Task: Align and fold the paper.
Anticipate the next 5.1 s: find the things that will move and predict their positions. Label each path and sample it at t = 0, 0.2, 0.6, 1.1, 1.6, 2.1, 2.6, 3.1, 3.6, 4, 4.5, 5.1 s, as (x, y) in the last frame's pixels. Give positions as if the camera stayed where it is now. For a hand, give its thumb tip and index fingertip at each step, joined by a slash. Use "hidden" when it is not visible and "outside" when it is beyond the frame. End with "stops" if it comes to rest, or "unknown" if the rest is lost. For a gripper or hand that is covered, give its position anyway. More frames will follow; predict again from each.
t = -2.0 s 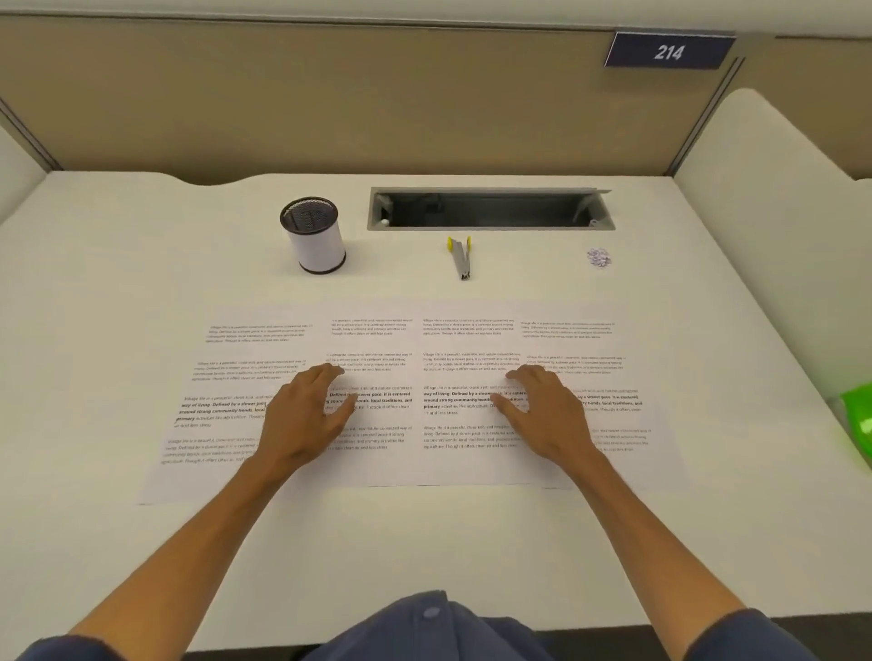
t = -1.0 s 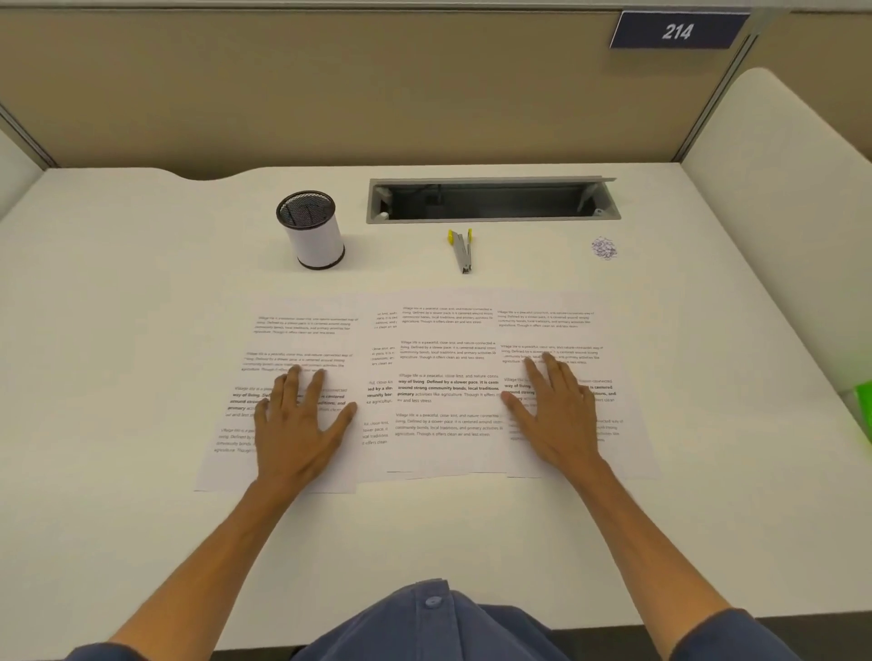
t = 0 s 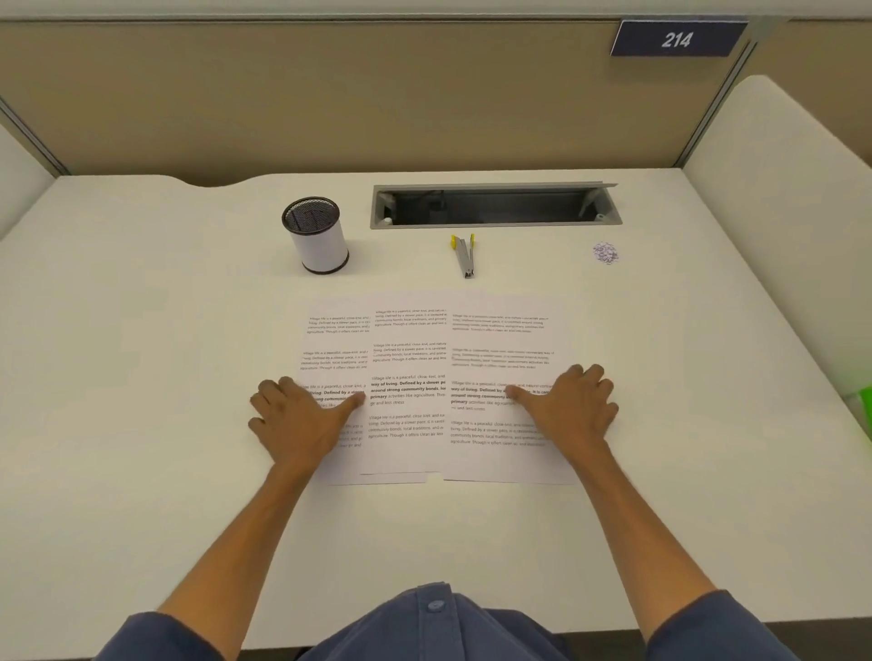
stack of printed paper sheets: (436, 387) (432, 386) (429, 385) (436, 390) (440, 390) (433, 393) (426, 333) (408, 314) (415, 264) (423, 296) (425, 293) (431, 297)
left hand: (362, 394)/(289, 395) (383, 394)/(316, 384) (403, 388)/(341, 374) (414, 390)/(365, 368) (412, 396)/(384, 372) (395, 388)/(393, 358) (391, 353)/(390, 323) (366, 333)/(373, 300) (369, 277)/(368, 250) (376, 261)/(376, 236) (389, 267)/(390, 243) (398, 290)/(401, 270)
right hand: (508, 386)/(572, 385) (481, 387)/(543, 380) (451, 384)/(514, 375) (450, 384)/(516, 363) (451, 385)/(509, 364) (478, 370)/(479, 357) (467, 299)/(462, 287) (461, 281)/(454, 274) (473, 253)/(465, 250) (472, 248)/(471, 239) (468, 253)/(468, 244) (466, 278)/(466, 272)

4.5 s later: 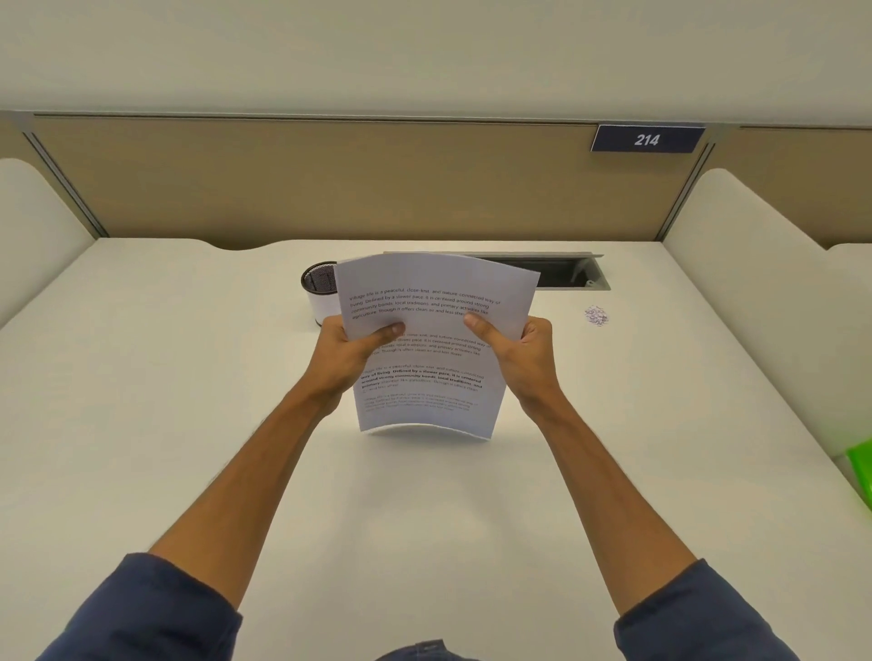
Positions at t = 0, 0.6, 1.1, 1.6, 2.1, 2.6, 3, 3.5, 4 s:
stack of printed paper sheets: (432, 349) (437, 352) (410, 329) (403, 321) (431, 332) (430, 351) (431, 369) (427, 346) (447, 345)
left hand: (400, 325)/(402, 305) (407, 345)/(410, 328) (378, 332)/(376, 317) (374, 337)/(369, 326) (348, 347)/(351, 326) (363, 359)/(361, 345) (366, 378)/(362, 362) (360, 331)/(367, 327) (388, 304)/(383, 310)
right hand: (470, 315)/(471, 307) (468, 336)/(468, 331) (479, 366)/(479, 357) (475, 372)/(473, 364) (511, 346)/(509, 338) (509, 356)/(506, 351) (499, 373)/(500, 370) (516, 314)/(532, 295) (457, 313)/(458, 298)

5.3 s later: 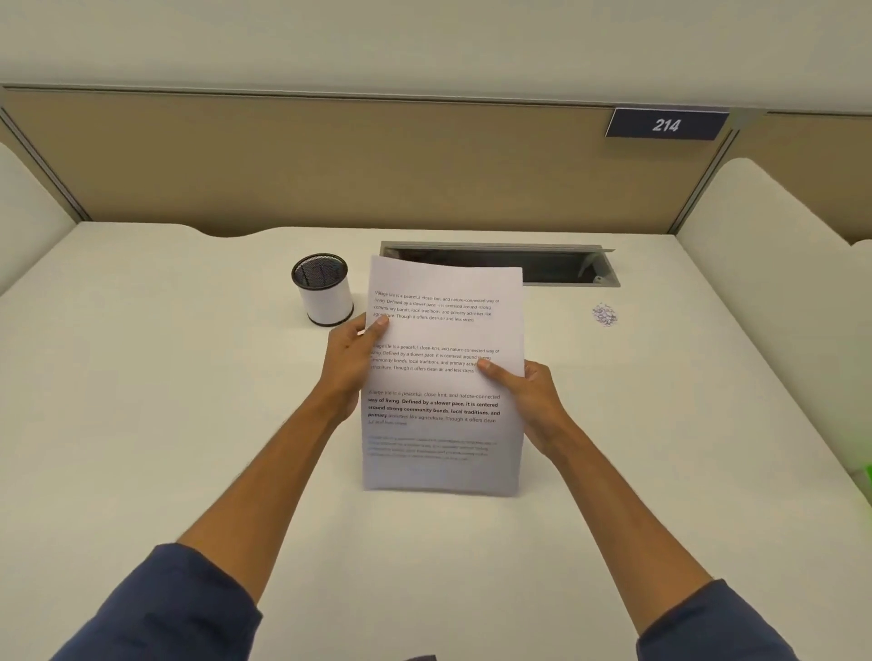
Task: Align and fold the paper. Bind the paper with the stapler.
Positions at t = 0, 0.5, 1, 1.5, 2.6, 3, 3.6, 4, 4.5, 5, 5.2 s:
stack of printed paper sheets: (443, 379) (420, 397) (414, 392) stops
small yellow and silver stapler: (465, 304) (465, 304) (465, 304) (466, 299) (469, 254) (438, 265) (424, 271) (421, 269) (421, 267) (423, 263) (427, 255)
left hand: (385, 320)/(398, 317) (370, 328)/(383, 326) (367, 327)/(378, 316) (364, 311)/(376, 308) (378, 288)/(391, 297) (391, 287)/(406, 298) (399, 283)/(415, 290) (398, 281)/(416, 288) (401, 283)/(416, 289) (397, 284)/(408, 282) (395, 284)/(402, 274)
right hand: (479, 368)/(474, 366) (480, 354)/(471, 366) (473, 310)/(481, 310) (477, 310)/(479, 313) (467, 226)/(444, 256) (418, 263)/(415, 268) (401, 270)/(399, 275) (399, 264)/(399, 274) (398, 263)/(397, 274) (404, 258)/(401, 272) (411, 250)/(405, 265)

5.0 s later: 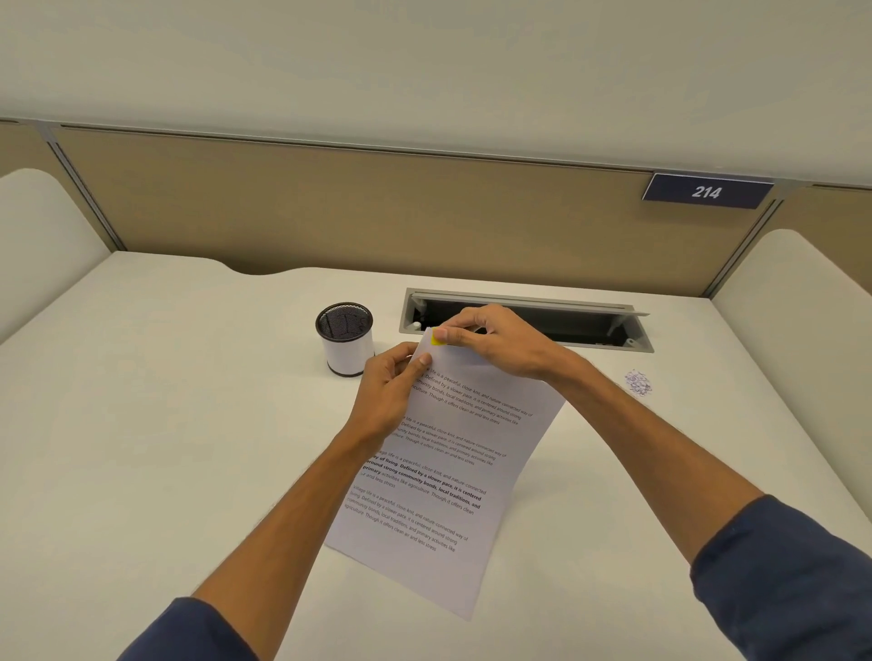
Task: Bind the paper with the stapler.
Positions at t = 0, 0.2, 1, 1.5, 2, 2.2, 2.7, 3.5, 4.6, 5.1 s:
stack of printed paper sheets: (439, 466) (436, 467) (430, 466) (426, 467) (437, 454) (436, 453) (439, 452) (472, 450) (478, 470) (476, 452)
small yellow and silver stapler: (456, 334) (462, 326) (479, 325) (510, 343) (487, 359) (486, 360) (492, 358) hidden hidden hidden
left hand: (426, 352)/(438, 349) (425, 352)/(432, 339) (429, 347)/(430, 344) (407, 354)/(396, 349) (410, 348)/(405, 347) (408, 345)/(404, 346) (410, 346)/(404, 349) (421, 324)/(414, 325) (407, 314)/(389, 317) (421, 368)/(435, 356)
right hand: (437, 328)/(432, 340) (445, 321)/(437, 334) (468, 317)/(465, 335) (487, 340)/(510, 356) (476, 360)/(495, 371) (478, 360)/(496, 371) (478, 337)/(490, 356) (443, 325)/(438, 329) (438, 311)/(430, 314) (450, 300)/(445, 305)

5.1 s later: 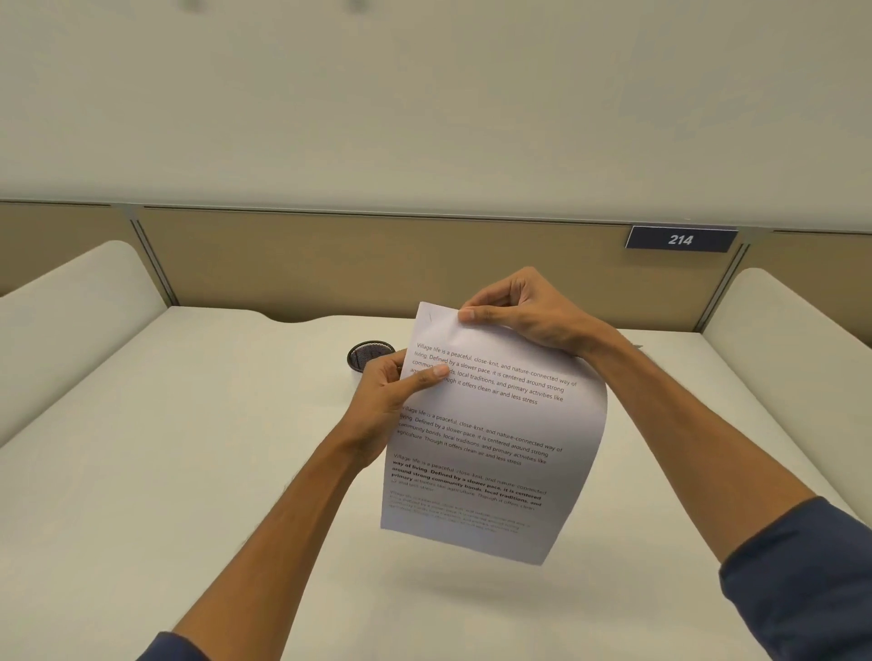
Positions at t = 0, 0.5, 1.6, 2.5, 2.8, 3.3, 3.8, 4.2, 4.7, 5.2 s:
stack of printed paper sheets: (488, 436) (474, 427) (465, 429) (471, 405) (473, 406) (464, 406) (462, 389) (476, 415) (468, 440) (463, 439)
left hand: (443, 371)/(453, 363) (435, 368)/(444, 372) (461, 374)/(469, 348) (418, 334)/(410, 330) (409, 353)/(418, 352) (405, 355)/(414, 350) (455, 375)/(403, 329) (519, 420)/(458, 336) (443, 371)/(463, 359) (421, 387)/(430, 373)
right hand: (464, 317)/(460, 323) (462, 325)/(465, 317) (437, 346)/(458, 327) (520, 327)/(500, 319) (524, 326)/(506, 316) (523, 325)/(507, 315) (514, 322)/(497, 329) (484, 329)/(478, 330) (466, 339)/(471, 322) (507, 376)/(506, 368)

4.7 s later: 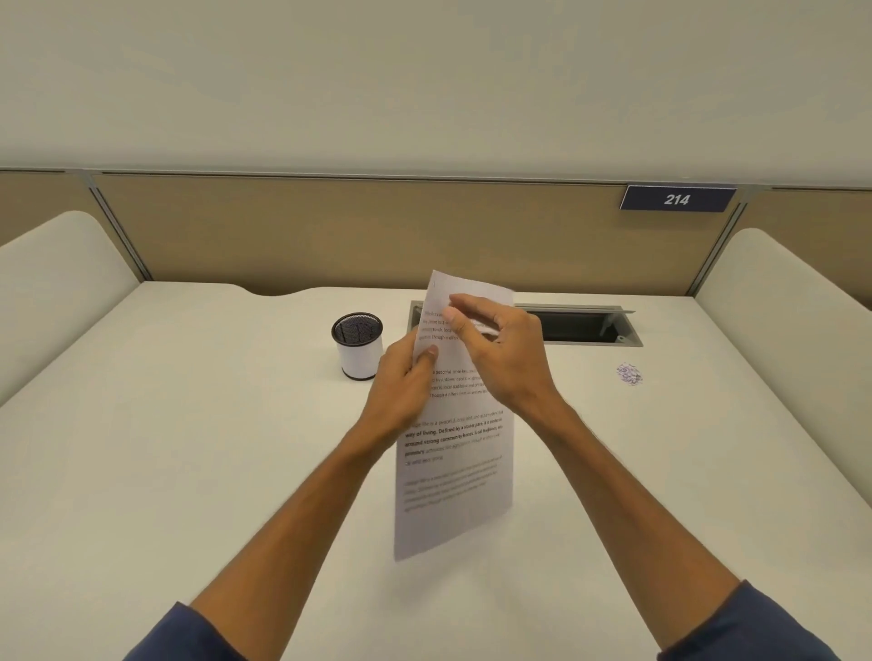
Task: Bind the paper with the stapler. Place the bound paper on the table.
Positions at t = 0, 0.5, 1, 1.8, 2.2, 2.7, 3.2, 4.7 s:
stack of printed paper sheets: (458, 414) (453, 412) (444, 468) (443, 496) (442, 500) (442, 503) (442, 503) (432, 500)
small yellow and silver stapler: hidden hidden (482, 365) (488, 375) (487, 368) (462, 382) (458, 375) (438, 391)
left hand: (431, 343)/(452, 330) (408, 360)/(418, 345) (404, 416)/(408, 406) (408, 411)/(399, 418) (406, 411)/(401, 400) (402, 422)/(408, 407) (427, 423)/(412, 409) (428, 412)/(415, 394)
right hand: (454, 308)/(459, 289) (498, 346)/(497, 338) (485, 418)/(490, 404) (486, 382)/(504, 381) (486, 372)/(497, 377) (462, 376)/(463, 375) (459, 363)/(453, 368) (436, 394)/(438, 387)

